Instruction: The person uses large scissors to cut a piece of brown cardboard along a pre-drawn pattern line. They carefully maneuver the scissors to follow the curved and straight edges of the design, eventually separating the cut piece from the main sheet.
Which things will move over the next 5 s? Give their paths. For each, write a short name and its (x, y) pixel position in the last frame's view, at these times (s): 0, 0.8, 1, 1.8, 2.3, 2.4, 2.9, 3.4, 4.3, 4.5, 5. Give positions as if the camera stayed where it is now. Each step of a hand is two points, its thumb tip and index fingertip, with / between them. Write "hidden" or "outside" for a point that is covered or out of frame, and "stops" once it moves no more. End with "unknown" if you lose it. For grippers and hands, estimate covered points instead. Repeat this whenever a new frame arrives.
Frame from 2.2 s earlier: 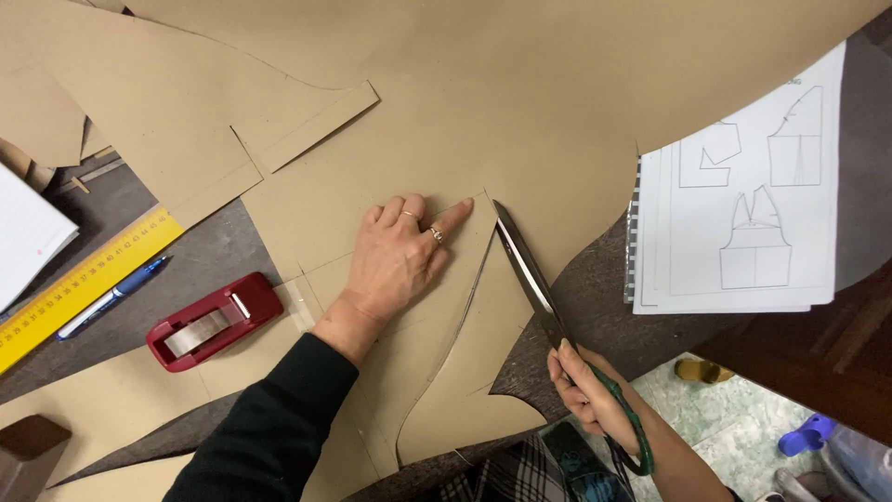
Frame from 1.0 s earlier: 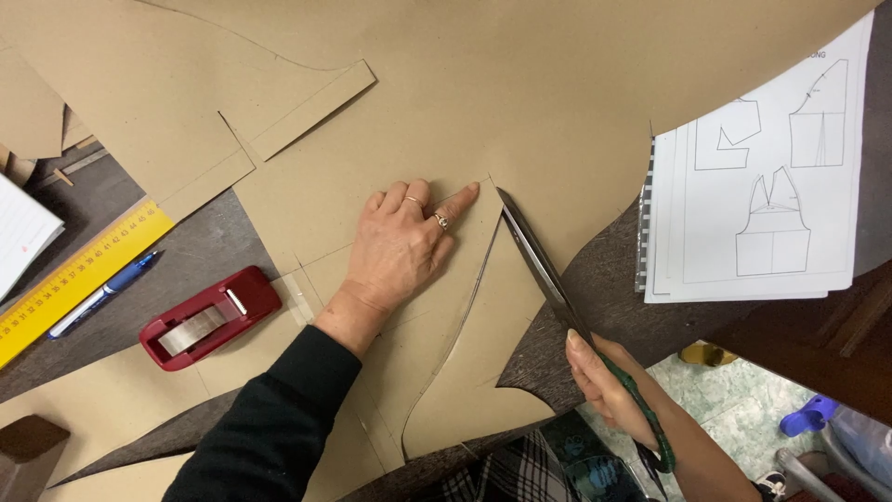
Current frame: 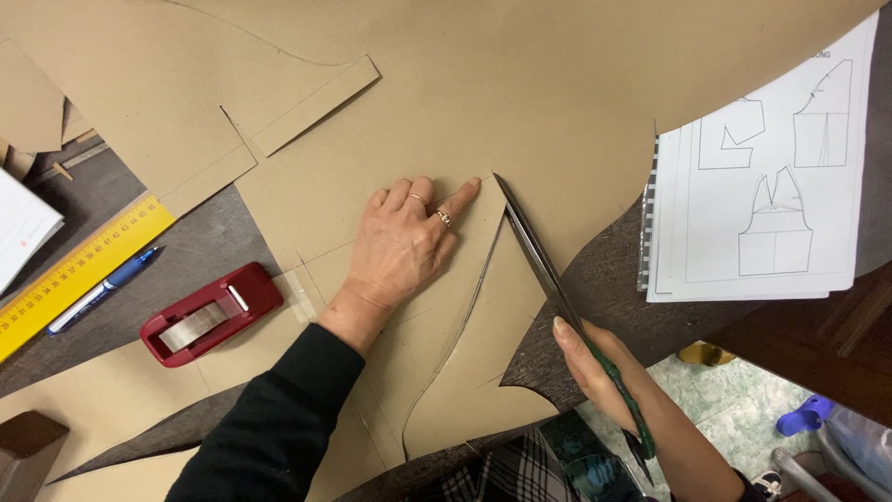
large green-handled scissors: (566, 314) (649, 357) (659, 360) (646, 400) (714, 360) (718, 349) (645, 281) (632, 276) (679, 232) (691, 229) (694, 174)
curved brown cardboard offcut: (479, 354) (479, 354) (479, 354) (480, 387) (493, 334) (501, 331) (518, 325) (522, 327) (252, 104) stops
left hand: (452, 224)/(476, 180) (432, 233)/(448, 190) (415, 345)/(420, 301) (449, 398)/(464, 405) (514, 267)/(496, 285) (515, 258)/(489, 284) (523, 257)/(539, 261) (522, 267)/(515, 294) (347, 176)/(299, 136) (531, 289)/(516, 261) (503, 291)/(494, 260)
right hand: (570, 338)/(573, 315) (653, 363)/(645, 419) (703, 420)/(665, 363) (654, 424)/(639, 449) (753, 374)/(699, 398) (765, 363)/(714, 392) (684, 279)/(634, 317) (657, 278)/(657, 322) (695, 234)/(698, 272) (711, 217)/(711, 266) (734, 145)/(717, 217)

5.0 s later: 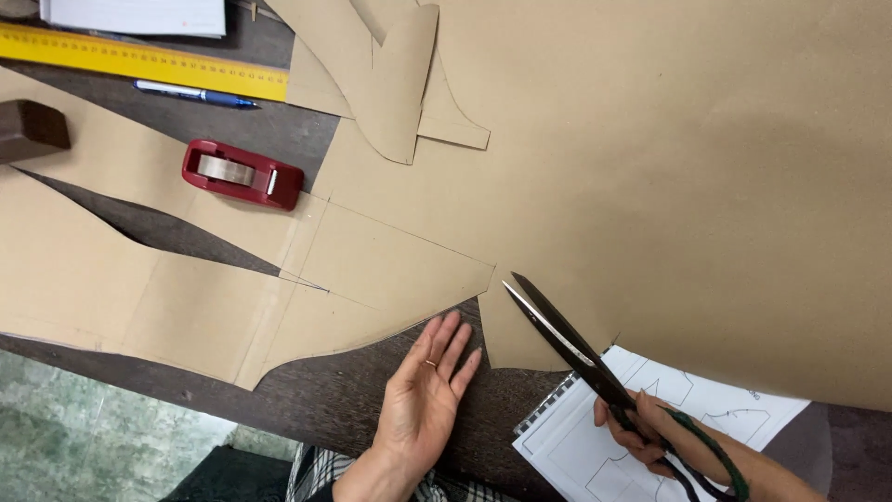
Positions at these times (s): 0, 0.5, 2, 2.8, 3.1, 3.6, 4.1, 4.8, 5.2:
large green-handled scissors: (606, 386) (599, 403) (544, 400) (577, 369) (585, 370) (588, 382) (592, 387) (598, 385) (596, 366)
left hand: (426, 340)/(440, 316) (463, 357)/(468, 332) (331, 297)/(340, 264) (211, 401)/(204, 389) (200, 394)/(199, 377) (348, 356)/(339, 360) (400, 328)/(414, 331) (456, 297)/(468, 304) (466, 289)/(481, 294)
right hand: (641, 390)/(598, 428) (628, 407)/(589, 442) (571, 409)/(525, 439) (612, 369)/(572, 406) (619, 372)/(580, 409) (628, 385)/(581, 421) (632, 389)/(585, 425) (642, 386)/(596, 428) (631, 362)/(592, 405)

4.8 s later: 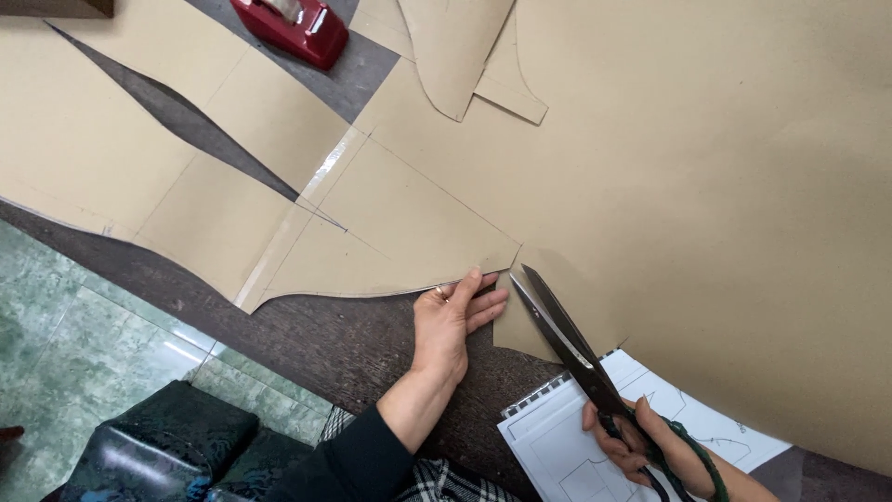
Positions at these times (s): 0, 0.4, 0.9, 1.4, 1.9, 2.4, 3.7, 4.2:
large green-handled scissors: (598, 386) (601, 366) (618, 340) (623, 341) (627, 327) (629, 328) (631, 321) (628, 314)
left hand: (478, 268)/(486, 278) (488, 263)/(500, 272) (479, 267)/(492, 281) (478, 268)/(493, 282) (477, 269)/(491, 283) (476, 270)/(490, 285) (477, 261)/(475, 234) (464, 251)/(465, 236)
right hand: (645, 394)/(585, 428) (641, 368)/(588, 405) (636, 338)/(607, 378) (650, 338)/(622, 383) (644, 334)/(632, 371) (649, 331)/(633, 373) (630, 332)/(643, 366) (629, 323)/(583, 335)

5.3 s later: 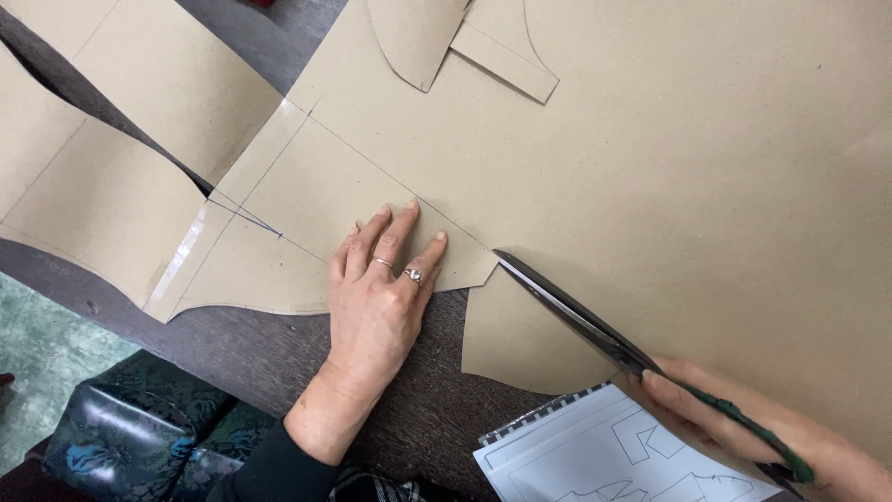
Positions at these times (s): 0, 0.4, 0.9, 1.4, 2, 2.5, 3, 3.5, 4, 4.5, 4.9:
large green-handled scissors: (634, 361) (632, 358) (632, 359) (634, 357) (621, 348) (623, 348) (607, 342) (605, 334) (607, 333) (590, 326) (586, 323)
left hand: (439, 260)/(443, 237) (436, 259)/(443, 237) (438, 260)/(441, 237) (437, 260)/(440, 235) (430, 262)/(431, 226) (430, 262)/(431, 227) (424, 261)/(424, 225) stops
right hand: (637, 373)/(658, 419) (635, 374)/(622, 416) (633, 379)/(665, 410) (656, 396)/(611, 355) (618, 369)/(652, 394) (616, 366)/(651, 394) (604, 361)/(616, 394) (606, 356)/(631, 377) (602, 354)/(638, 377) (583, 346)/(606, 379) (582, 342)/(617, 368)

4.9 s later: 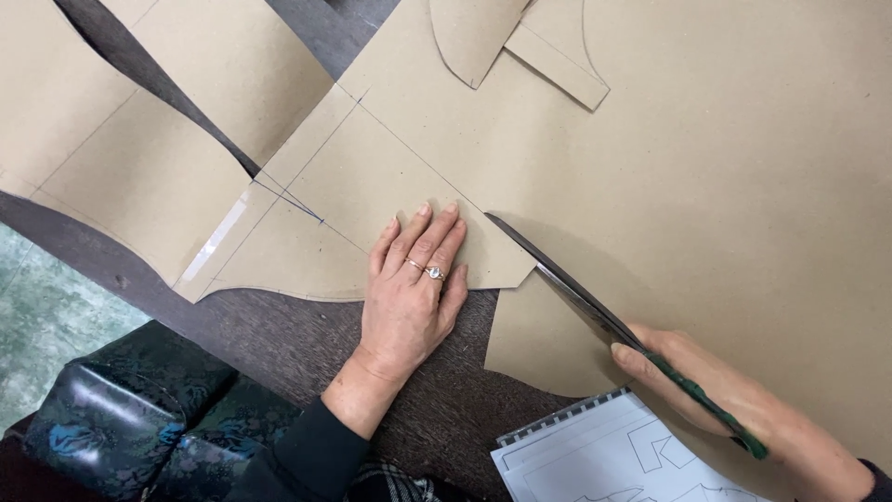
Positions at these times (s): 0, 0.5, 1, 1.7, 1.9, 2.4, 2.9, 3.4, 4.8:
large green-handled scissors: (619, 329) (619, 329) (600, 313) (594, 309) (579, 297) (578, 294) (561, 279) (558, 278) (529, 250)
left hand: (464, 261)/(463, 222) (463, 262)/(462, 220) (461, 262)/(455, 218) (437, 261)/(367, 136) (443, 261)/(370, 138) (439, 259)/(371, 139) (440, 261)/(370, 139) stops
right hand: (616, 348)/(647, 376) (616, 351)/(642, 375) (596, 336)/(622, 360) (592, 329)/(618, 359) (576, 317)/(597, 351) (572, 317)/(608, 344) (558, 305)/(594, 326) (553, 303)/(589, 324) (521, 272)/(530, 307)

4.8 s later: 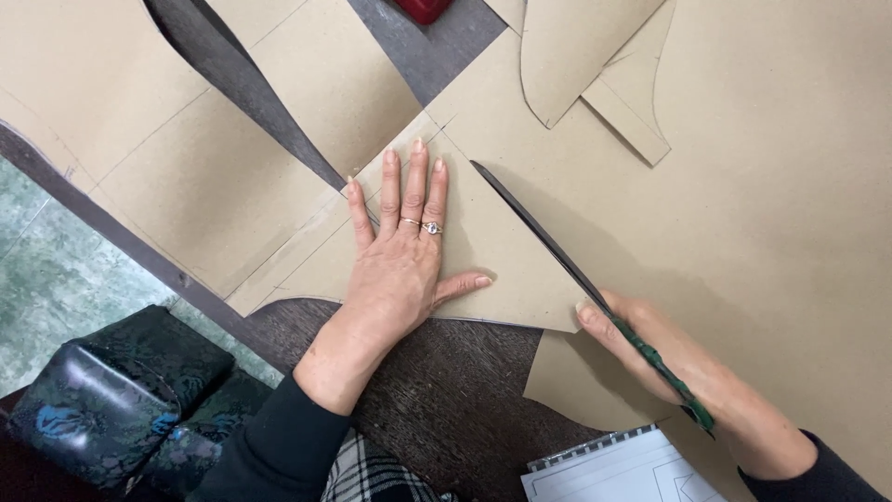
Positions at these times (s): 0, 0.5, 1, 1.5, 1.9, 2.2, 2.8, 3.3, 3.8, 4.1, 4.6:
large green-handled scissors: (587, 289) (574, 279) (574, 280) (561, 262) (560, 260) (553, 253) (546, 246) (580, 246) (657, 321) (647, 321) (636, 314)
long brown cardboard pattern piece with dart cutout: (268, 146) (266, 151) (287, 156) stops
left hand: (496, 285)/(441, 165) (472, 271)/(437, 154) (477, 273)/(412, 148) (475, 272)/(411, 148) (479, 272)/(410, 148) (479, 272)/(410, 148) (480, 270)/(411, 146) (479, 269)/(413, 150) (457, 308)/(430, 218) (265, 206)/(244, 133) outside
right hand: (581, 310)/(580, 343) (572, 299)/(599, 330) (566, 303)/(579, 332) (553, 285)/(579, 312) (550, 284)/(568, 315) (541, 276)/(570, 305) (532, 268)/(562, 301) (567, 279)/(564, 284) (614, 353)/(661, 342) (614, 358)/(665, 333) (608, 351)/(659, 324)

